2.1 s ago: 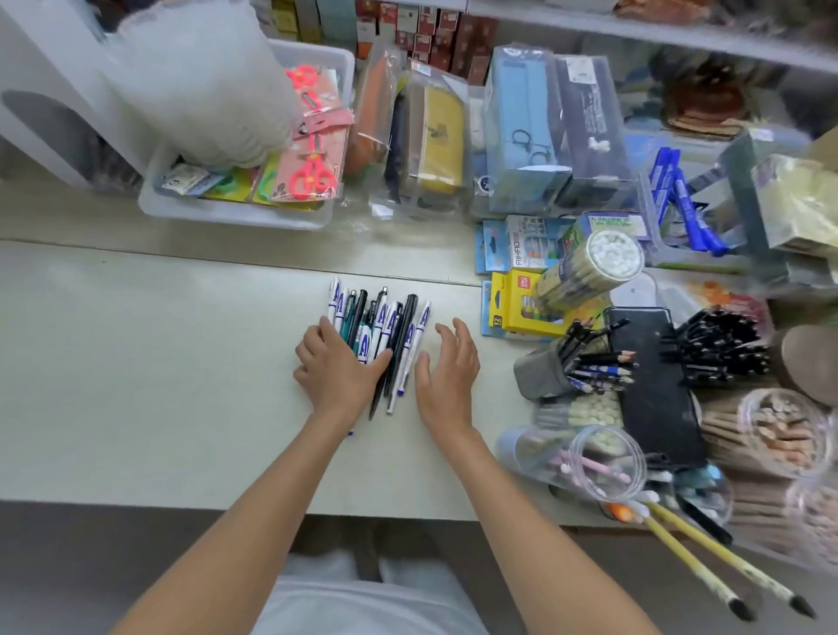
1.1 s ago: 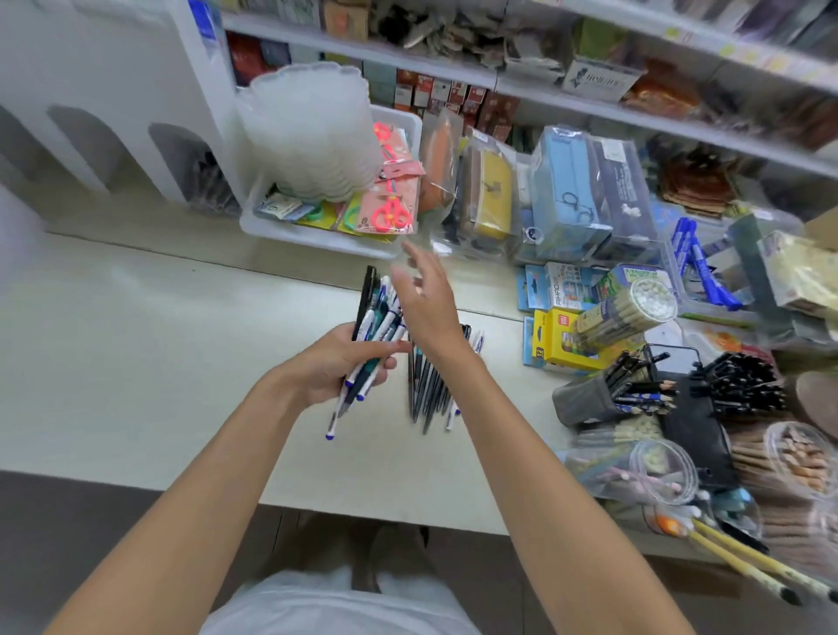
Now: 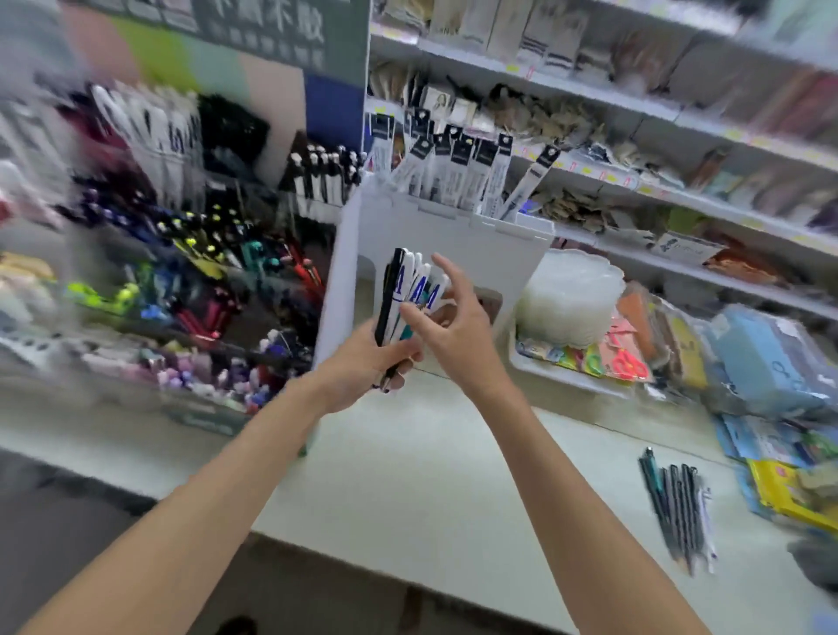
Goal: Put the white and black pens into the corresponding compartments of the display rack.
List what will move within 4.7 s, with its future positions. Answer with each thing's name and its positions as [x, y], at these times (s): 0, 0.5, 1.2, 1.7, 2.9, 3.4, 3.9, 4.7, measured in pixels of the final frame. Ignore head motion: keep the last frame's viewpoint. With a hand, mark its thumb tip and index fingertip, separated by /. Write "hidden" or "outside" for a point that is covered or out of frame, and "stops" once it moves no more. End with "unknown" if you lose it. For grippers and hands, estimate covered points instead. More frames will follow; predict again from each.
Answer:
bunch of white, teal and black pens: [402, 312] [237, 266] [143, 276] [151, 278] [147, 277] [152, 276] [149, 269] [145, 260]
white pen with blue clip: hidden [251, 269] [235, 287] [217, 328] [217, 328] [217, 328] hidden hidden
few white pens with blue clips: hidden hidden hidden hidden [202, 256] [270, 305] [246, 305] [250, 321]
few teal pens: hidden hidden hidden hidden hidden [115, 258] [109, 248] [86, 236]
left hand: [424, 339]/[423, 334] [254, 309]/[262, 294] [135, 312]/[156, 319] [143, 304]/[169, 319] [134, 294]/[153, 310] [152, 288]/[165, 283] [145, 282]/[166, 276] [140, 274]/[167, 270]
right hand: [402, 304]/[428, 256] [272, 259]/[303, 231] [260, 283]/[289, 258] [190, 251]/[198, 250] [212, 227]/[228, 214] [288, 288]/[290, 285] [245, 289]/[244, 287] [200, 255]/[215, 237]

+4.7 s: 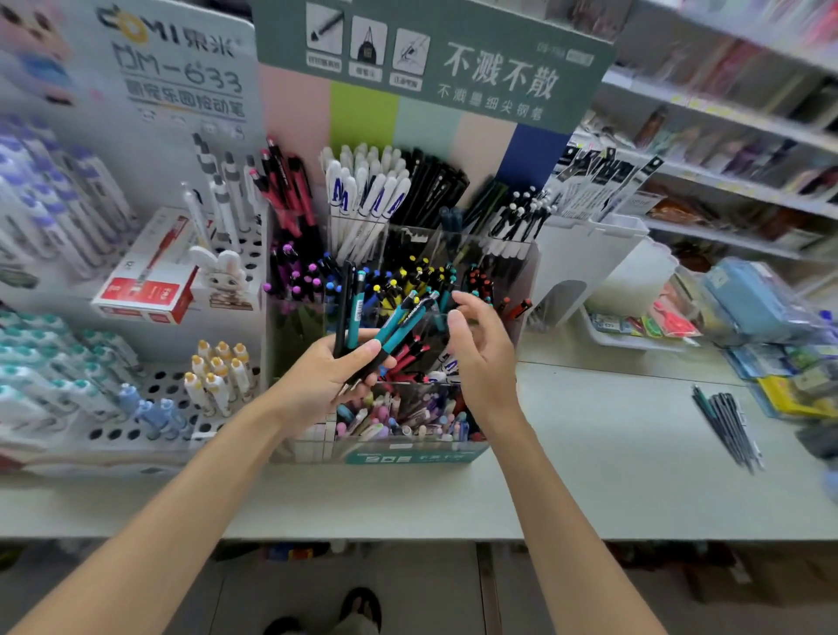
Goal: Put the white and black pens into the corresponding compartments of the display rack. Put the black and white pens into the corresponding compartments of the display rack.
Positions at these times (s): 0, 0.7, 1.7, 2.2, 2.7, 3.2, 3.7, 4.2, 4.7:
bunch of white, teal and black pens: [372, 327] [403, 306] [391, 284] [398, 284] hidden hidden hidden hidden hidden
few teal pens: [399, 327] [439, 308] [466, 282] [466, 299] [466, 299] [466, 299] hidden hidden hidden
black pen: hidden hidden hidden hidden [487, 178] [492, 209] hidden hidden hidden
left hand: [379, 343]/[392, 332] [414, 309]/[442, 338] [382, 277]/[404, 309] [385, 282]/[411, 309] [391, 260]/[404, 264] [399, 286]/[409, 291] [657, 401]/[655, 395] [745, 441]/[730, 429] [753, 431]/[700, 394]
right hand: [450, 316]/[450, 295] [422, 276]/[435, 255] [450, 267]/[461, 254] [454, 291]/[459, 275] [523, 159]/[538, 132] [509, 225]/[518, 188] [727, 455]/[719, 437] [821, 492]/[815, 479] [780, 446]/[780, 435]

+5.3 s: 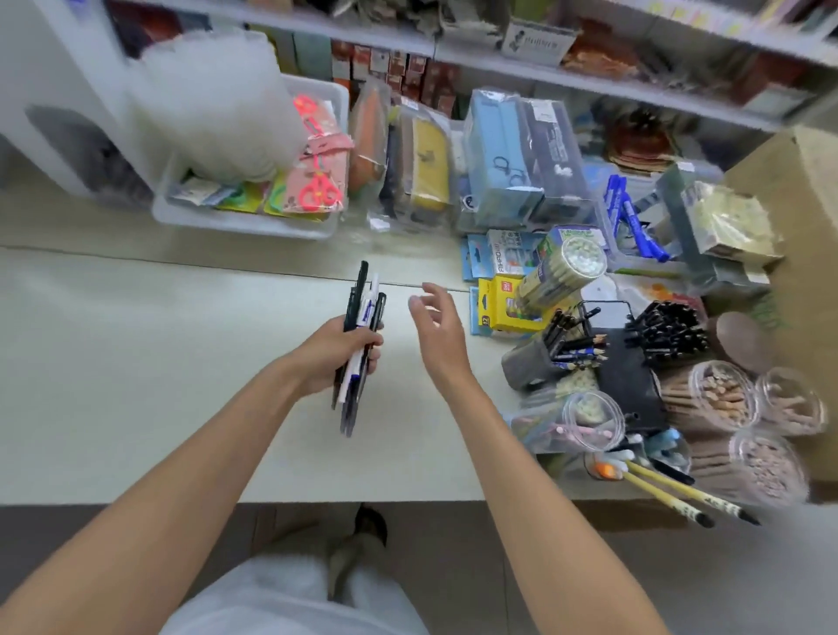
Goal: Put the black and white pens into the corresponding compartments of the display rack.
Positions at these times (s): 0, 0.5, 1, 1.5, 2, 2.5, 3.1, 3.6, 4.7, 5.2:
bunch of mostly black pens: [357, 347] [82, 292] outside outside outside hidden hidden hidden outside outside
left hand: [382, 340]/[384, 331] [113, 238]/[103, 259] outside outside outside outside unknown
right hand: [411, 302]/[418, 288] [201, 253]/[187, 261] outside outside unknown

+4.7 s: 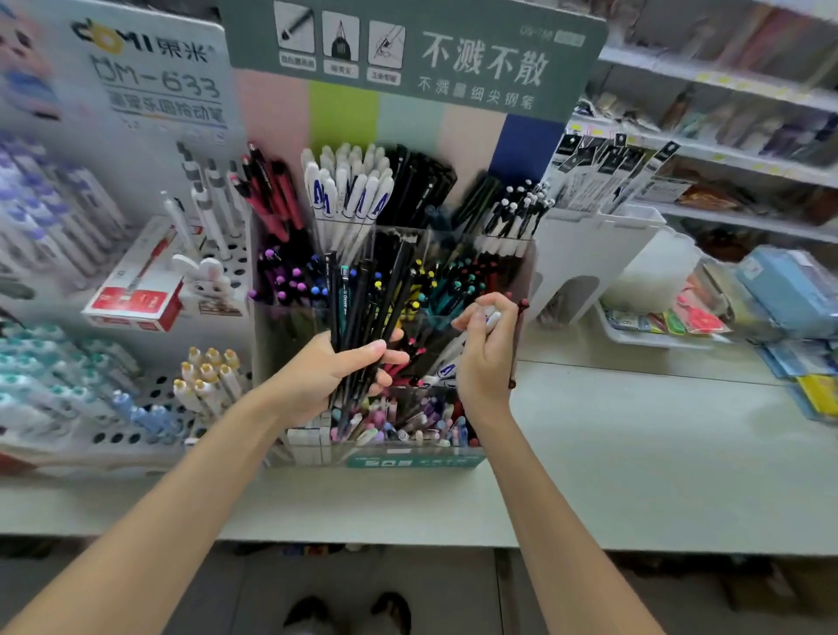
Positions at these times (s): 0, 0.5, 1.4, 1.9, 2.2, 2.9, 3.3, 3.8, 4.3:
bunch of mostly black pens: [364, 321] [372, 333] [382, 300] [355, 254] [344, 229] [337, 226] [347, 234] [371, 231] [343, 230]
pair of white pens: [465, 340] [446, 365] stops
several black pens: hidden hidden [449, 255] [469, 207] [460, 143] [406, 173] [412, 182] stops
pair of black pens: hidden hidden hidden hidden hidden hidden hidden [418, 203] [450, 211]
left hand: [383, 344]/[400, 336] [396, 356]/[412, 347] [408, 326]/[429, 334] [387, 278]/[403, 287] [377, 250]/[394, 258] [362, 244]/[386, 255] [365, 240]/[401, 261] [393, 249]/[420, 280] [360, 238]/[375, 275]
right hand: [482, 314]/[473, 307] [444, 322]/[452, 293] [422, 266]/[460, 195] [458, 178]/[515, 130] [454, 102]/[518, 39] [405, 176]/[408, 146] [371, 198]/[383, 161] [399, 205]/[455, 124] [441, 160]/[428, 164]

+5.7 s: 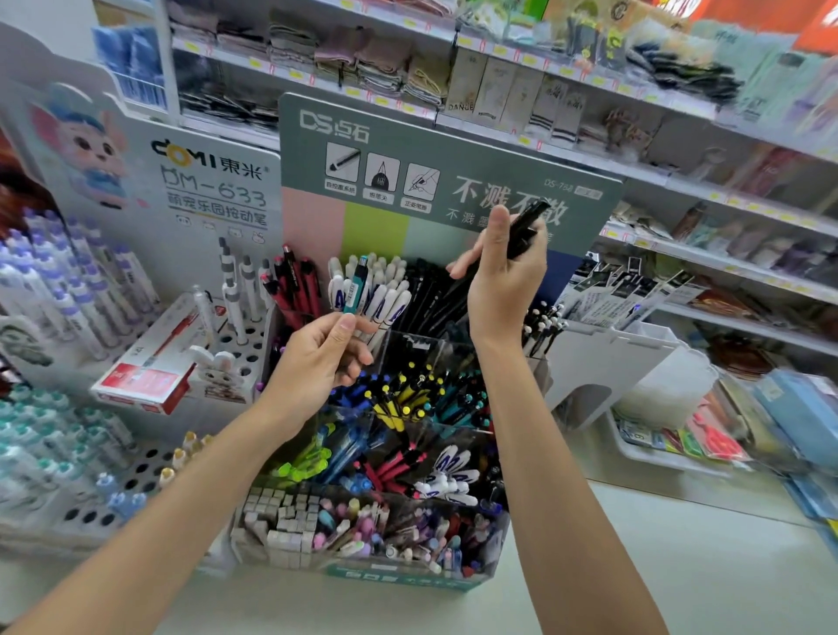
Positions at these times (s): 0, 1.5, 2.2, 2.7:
pair of black pens: [504, 249] [491, 318] stops
teal pen: [351, 304] [517, 355] [452, 395] [445, 410]
left hand: [351, 315]/[376, 331] [412, 373]/[422, 360] [330, 377]/[344, 364] [331, 381]/[345, 369]
right hand: [498, 215]/[490, 233] [528, 350]/[535, 330] [445, 407]/[451, 371] [460, 406]/[452, 395]

